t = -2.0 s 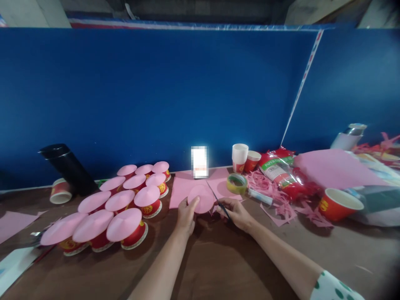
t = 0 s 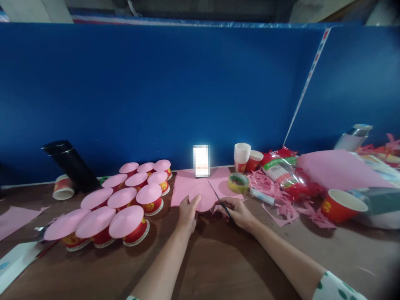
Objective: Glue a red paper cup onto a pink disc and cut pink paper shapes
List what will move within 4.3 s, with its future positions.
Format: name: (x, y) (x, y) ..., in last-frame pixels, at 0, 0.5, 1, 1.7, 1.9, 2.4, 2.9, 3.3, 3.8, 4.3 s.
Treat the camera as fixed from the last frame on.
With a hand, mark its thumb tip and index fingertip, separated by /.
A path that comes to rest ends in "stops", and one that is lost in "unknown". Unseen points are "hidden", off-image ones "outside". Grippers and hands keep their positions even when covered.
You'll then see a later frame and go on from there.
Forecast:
pink paper disc: (202, 197) (200, 192) (202, 191) (201, 192) (201, 193) (202, 192) (202, 186) (202, 192) (209, 200) (209, 199)

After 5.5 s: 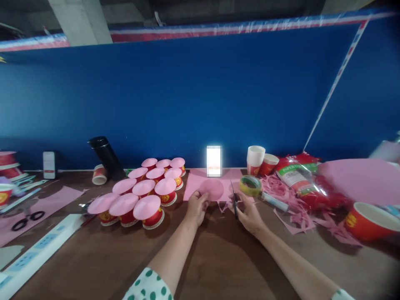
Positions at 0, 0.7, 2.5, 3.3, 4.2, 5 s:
black-handled scissors: (234, 200) (233, 197) (231, 237) stops
pink paper disc: (212, 189) (200, 182) (203, 184) (203, 184) stops
pink paper trimmings: (225, 207) (225, 207) (224, 210) (233, 209) (233, 209) (225, 211)
left hand: (210, 193)/(206, 191) (198, 187)/(195, 186) (199, 188)/(197, 187) (200, 188)/(198, 187) stops
right hand: (230, 204)/(230, 194) (236, 202)/(237, 198) (228, 208)/(226, 210) (259, 205)/(257, 210) unknown

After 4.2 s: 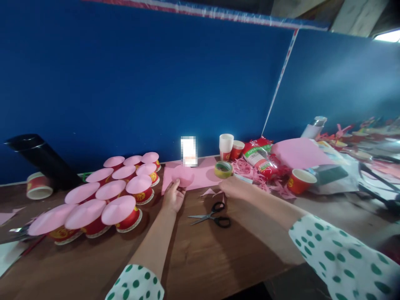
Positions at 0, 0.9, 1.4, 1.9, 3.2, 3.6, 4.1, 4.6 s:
pink paper trimmings: (210, 193) (204, 195) (207, 195) (248, 162) hidden hidden hidden hidden

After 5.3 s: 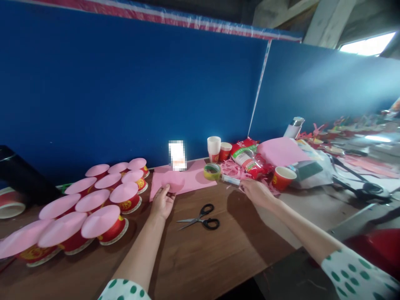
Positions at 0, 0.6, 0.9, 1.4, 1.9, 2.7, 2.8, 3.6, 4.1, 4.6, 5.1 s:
black-handled scissors: (201, 219) (200, 218) (205, 221) (208, 222) (189, 190) (195, 185) (194, 187) (189, 192) stops
pink paper disc: (173, 182) (174, 181) (173, 180) (174, 180) (173, 180) (169, 176) (168, 176) (162, 177) (173, 176) (176, 177) (176, 177)
right hand: (245, 187)/(240, 187) (209, 228)/(202, 219) (212, 223)/(207, 217) (220, 221)/(215, 222) (191, 195)/(187, 194) (192, 192)/(192, 182) (191, 193)/(191, 185) (186, 199)/(187, 194) stops

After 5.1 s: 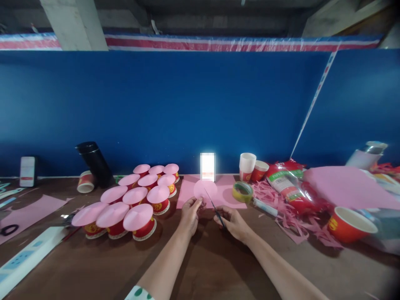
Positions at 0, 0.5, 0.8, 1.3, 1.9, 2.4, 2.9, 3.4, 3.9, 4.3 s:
black-handled scissors: (216, 211) (216, 211) (216, 212) (224, 207) (230, 206) stops
pink paper disc: (206, 191) (205, 191) (204, 192) (198, 191) (208, 199) (206, 203) stops
left hand: (203, 198)/(202, 200) (203, 198)/(201, 199) (202, 198)/(200, 200) (198, 196)/(197, 197) (204, 203)/(199, 194) (199, 202)/(196, 194) (200, 202)/(199, 194) (209, 209)/(208, 199) stops
right hand: (214, 219)/(212, 213) (213, 219)/(212, 213) (213, 219)/(212, 214) (227, 213)/(227, 206) (231, 210)/(233, 196) (234, 210)/(236, 203) (233, 212)/(232, 207) (232, 208)/(234, 210) (232, 210)/(231, 211) (233, 207)/(230, 205)

